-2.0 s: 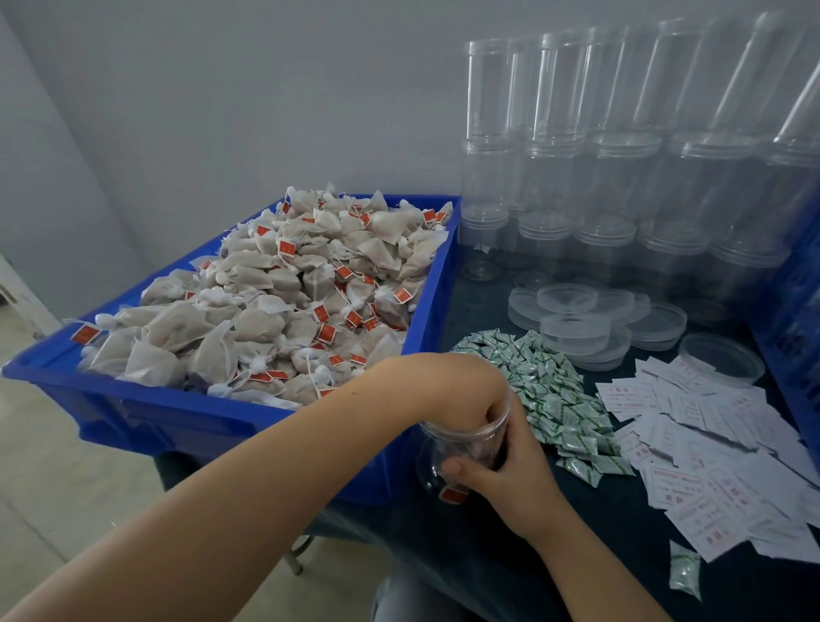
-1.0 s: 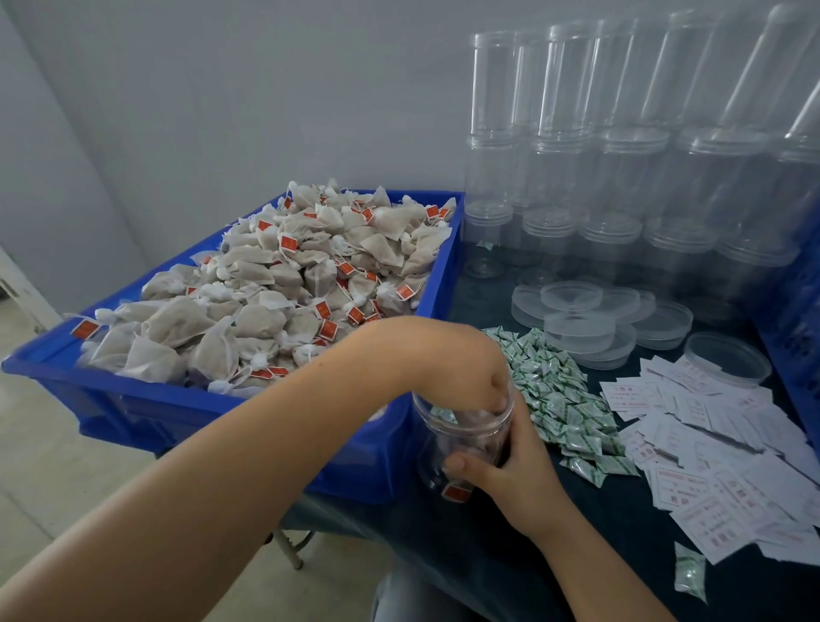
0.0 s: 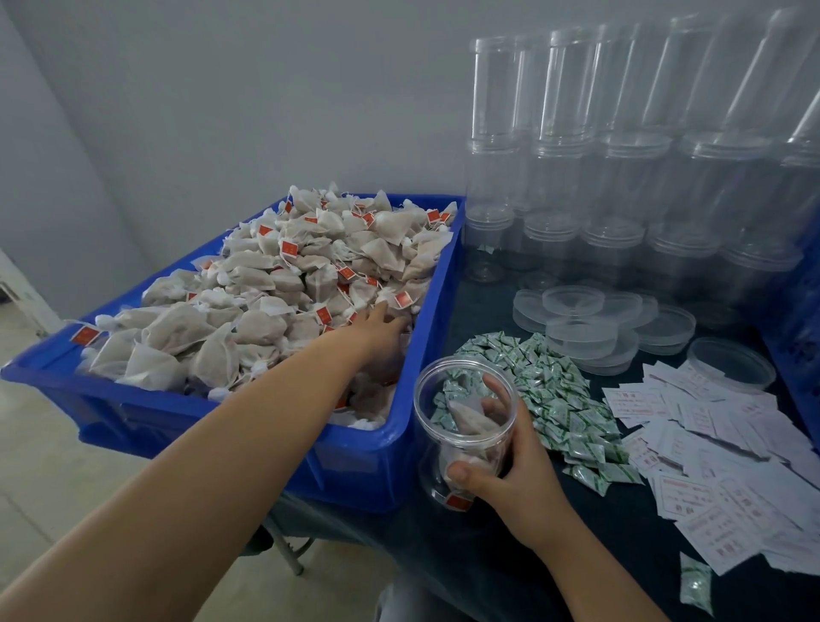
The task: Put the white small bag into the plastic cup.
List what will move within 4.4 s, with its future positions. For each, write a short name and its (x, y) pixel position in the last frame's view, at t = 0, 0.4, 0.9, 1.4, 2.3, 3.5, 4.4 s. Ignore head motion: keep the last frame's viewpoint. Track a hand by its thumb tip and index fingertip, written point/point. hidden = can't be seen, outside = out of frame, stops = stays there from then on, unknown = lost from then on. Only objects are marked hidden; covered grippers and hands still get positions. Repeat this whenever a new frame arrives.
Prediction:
white tea bag with red tag: hidden hidden (394, 337) (393, 319) (491, 380) (472, 444) (477, 440)
left hand: (405, 360)/(409, 310) (406, 356)/(408, 333) (400, 351)/(397, 334) (415, 327)/(386, 322) (502, 385)/(502, 365) (493, 424)/(477, 438) (506, 383)/(520, 389)
right hand: (444, 486)/(472, 381) (444, 489)/(472, 381) (444, 489)/(472, 382) (448, 487)/(470, 384) (443, 474)/(462, 394) stops

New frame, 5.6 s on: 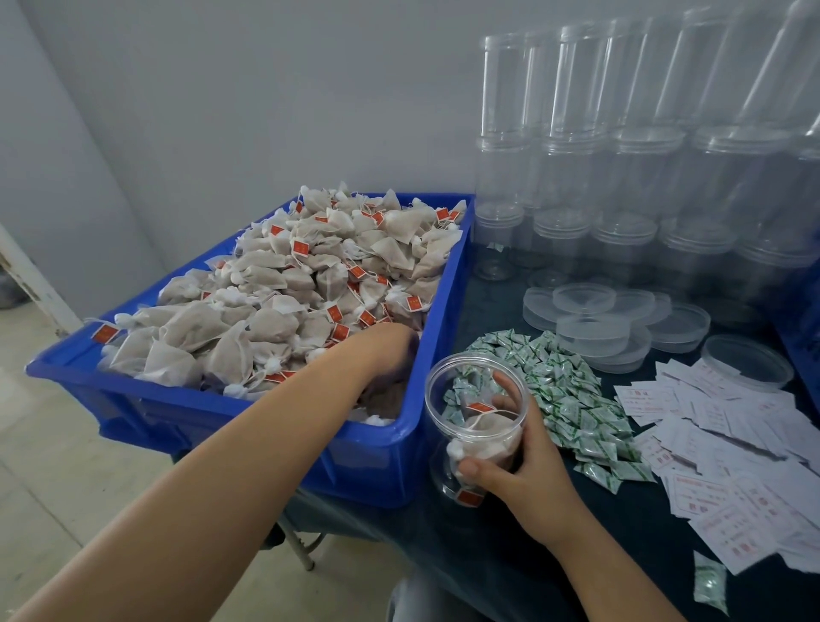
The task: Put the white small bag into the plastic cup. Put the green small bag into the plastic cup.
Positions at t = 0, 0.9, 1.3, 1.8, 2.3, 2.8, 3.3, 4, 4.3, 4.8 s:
clear plastic cup with tea bags: (474, 430) (475, 430) (475, 430) (475, 436) (478, 440) (481, 439) (479, 442) (525, 439) (575, 447) (601, 456)
white tea bag with red tag: hidden (407, 308) (409, 266) (487, 358) (493, 400) (480, 428) (481, 440) (523, 436) (573, 441) (602, 453)
left hand: (414, 358)/(421, 357) (421, 306)/(401, 309) (419, 244)/(410, 261) (497, 345)/(495, 337) (509, 397)/(501, 385) (504, 407)/(498, 411) (506, 413)/(482, 427) (511, 346)/(525, 319) (502, 402)/(501, 389) (488, 408)/(496, 397)
right hand: (457, 480)/(485, 378) (456, 482)/(483, 376) (458, 480)/(484, 376) (457, 476)/(483, 380) (455, 470)/(478, 382) (454, 463)/(482, 374) (451, 464)/(479, 372) (499, 498)/(532, 394) (549, 498)/(580, 404) (566, 511)/(613, 411)

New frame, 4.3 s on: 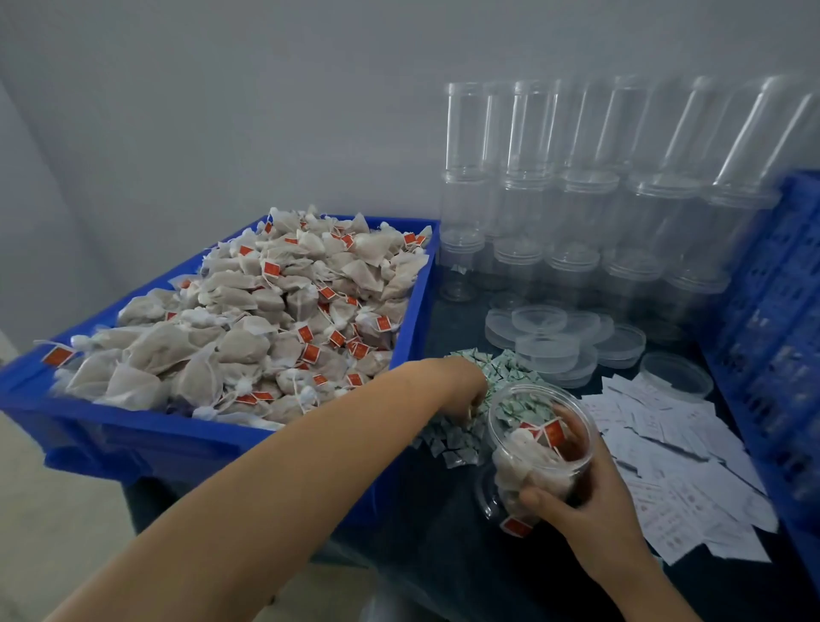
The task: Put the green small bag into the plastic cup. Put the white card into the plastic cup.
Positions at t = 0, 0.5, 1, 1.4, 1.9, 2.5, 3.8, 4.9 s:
clear plastic cup with tea bags: (533, 457) (555, 464) (555, 470) (556, 477) (559, 484) (624, 483) (653, 489) (650, 489)
white tea bag with red tag: (532, 451) (557, 461) (557, 467) (556, 472) (563, 479) (619, 485) (647, 488) (646, 485)
small green sachet: hidden hidden (538, 359) (567, 447) (586, 447) (612, 448) (643, 454) (639, 449)
left hand: (468, 418)/(466, 405) (454, 424)/(461, 413) (546, 356)/(513, 343) (571, 433)/(568, 427) (551, 418)/(555, 431) (609, 391)/(595, 361) (636, 440)/(628, 428) (600, 401)/(589, 392)
right hand: (511, 506)/(537, 417) (526, 517)/(565, 422) (530, 521)/(563, 426) (514, 515)/(562, 426) (532, 518)/(564, 423) (584, 536)/(644, 440) (613, 529)/(666, 448) (612, 520)/(660, 442)

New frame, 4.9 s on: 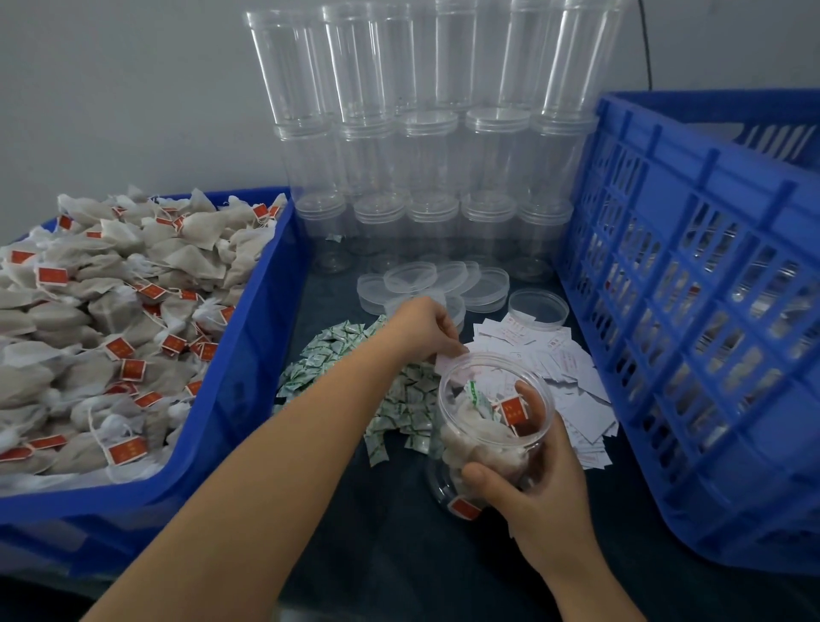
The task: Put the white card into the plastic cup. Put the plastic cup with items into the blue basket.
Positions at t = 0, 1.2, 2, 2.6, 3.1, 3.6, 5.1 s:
clear plastic cup with tea bags: (488, 436) (484, 446) (481, 436) (494, 415) (634, 217) outside hidden
white tea bag with red tag: (484, 433) (482, 449) (487, 447) (491, 415) (635, 214) outside hidden
small green sachet: (477, 398) hidden (459, 399) (489, 390) hidden hidden hidden
white printed card: (452, 363) (490, 417) (497, 417) (516, 401) hidden hidden hidden
left hand: (466, 351)/(454, 344) (507, 390)/(507, 382) (502, 433)/(437, 319) (530, 478)/(495, 374) (663, 321)/(599, 200) (611, 230)/(589, 190) (546, 215)/(536, 193)
right hand: (455, 478)/(495, 386) (449, 478)/(490, 385) (448, 483)/(493, 382) (478, 457)/(457, 296) unknown

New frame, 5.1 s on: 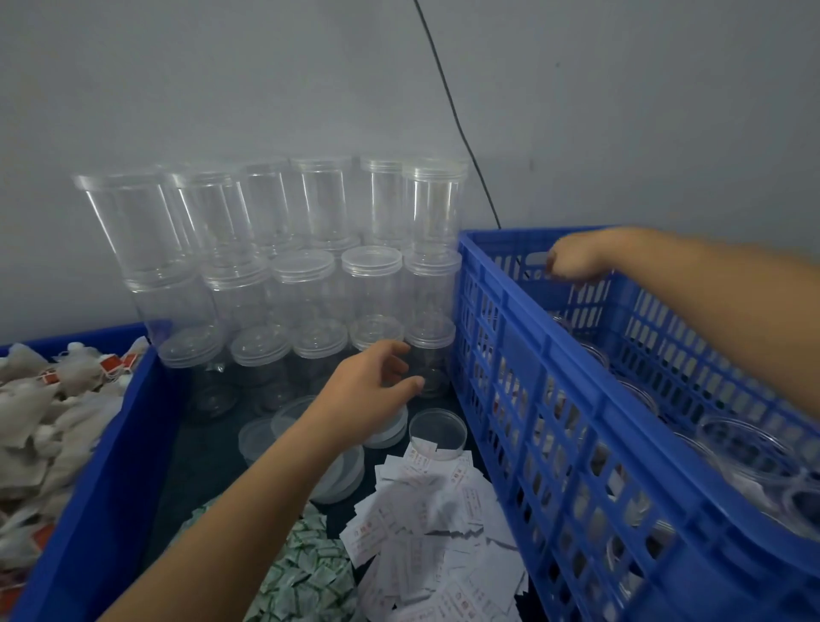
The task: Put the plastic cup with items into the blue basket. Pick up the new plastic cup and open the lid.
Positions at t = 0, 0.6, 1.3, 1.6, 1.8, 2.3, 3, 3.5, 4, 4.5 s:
clear plastic cup: (434, 212) (432, 212) (303, 341) (280, 460) (272, 527) outside (240, 563) (261, 572) (229, 586) (231, 574)
translucent round plastic lid: (436, 168) (433, 171) (328, 274) (314, 400) (285, 476) (205, 580) (320, 547) (309, 549) (321, 439) (301, 462)
left hand: (424, 375)/(413, 346) (258, 424)/(271, 424) (284, 434)/(229, 360) (289, 532)/(195, 428) (289, 600)/(207, 501) outside outside/(227, 574) outside/(210, 552) outside/(164, 567) outside/(168, 560)
right hand: (554, 272)/(557, 278) (397, 172)/(453, 138) (250, 262)/(304, 261) (234, 392)/(287, 433) (213, 475)/(249, 511) outside/(162, 557) (286, 490)/(303, 577) (330, 586)/(264, 504) (292, 465)/(339, 423) (256, 460)/(304, 403)

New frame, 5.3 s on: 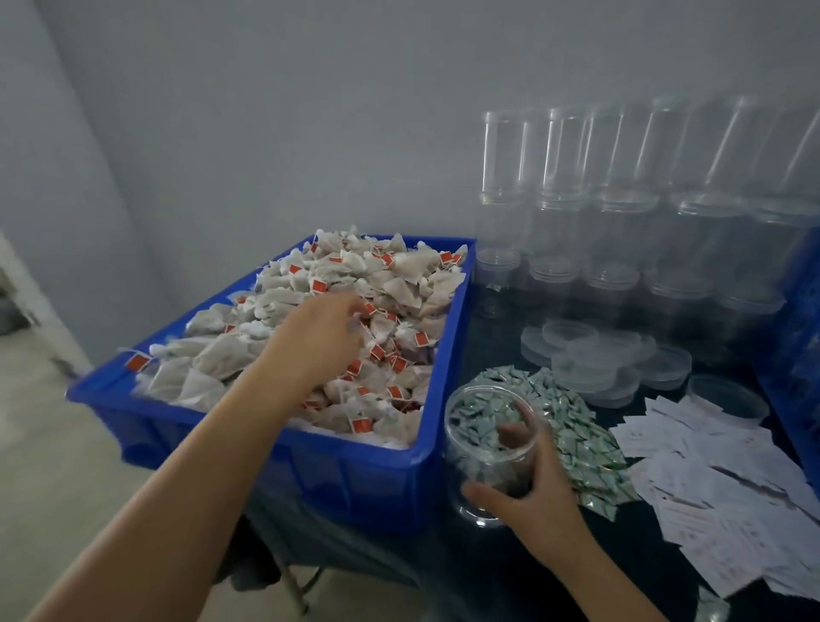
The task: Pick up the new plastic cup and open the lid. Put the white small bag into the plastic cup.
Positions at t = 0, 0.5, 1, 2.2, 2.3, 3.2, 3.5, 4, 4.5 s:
white tea bag with red tag: hidden hidden (335, 359) (493, 468) (492, 471) (488, 480) stops
left hand: (358, 328)/(365, 300) (316, 361)/(322, 339) (358, 357)/(343, 340) (502, 435)/(503, 440) (501, 439)/(498, 447) (506, 468)/(498, 471) (509, 436)/(510, 448) (395, 339)/(390, 324) (361, 365)/(369, 348)
right hand: (459, 503)/(510, 403) (453, 500)/(504, 405) (453, 500)/(508, 408) (455, 494)/(492, 401) (454, 495)/(497, 403) (451, 497)/(489, 405) (451, 494)/(488, 403) (455, 504)/(498, 404) (457, 504)/(500, 404)

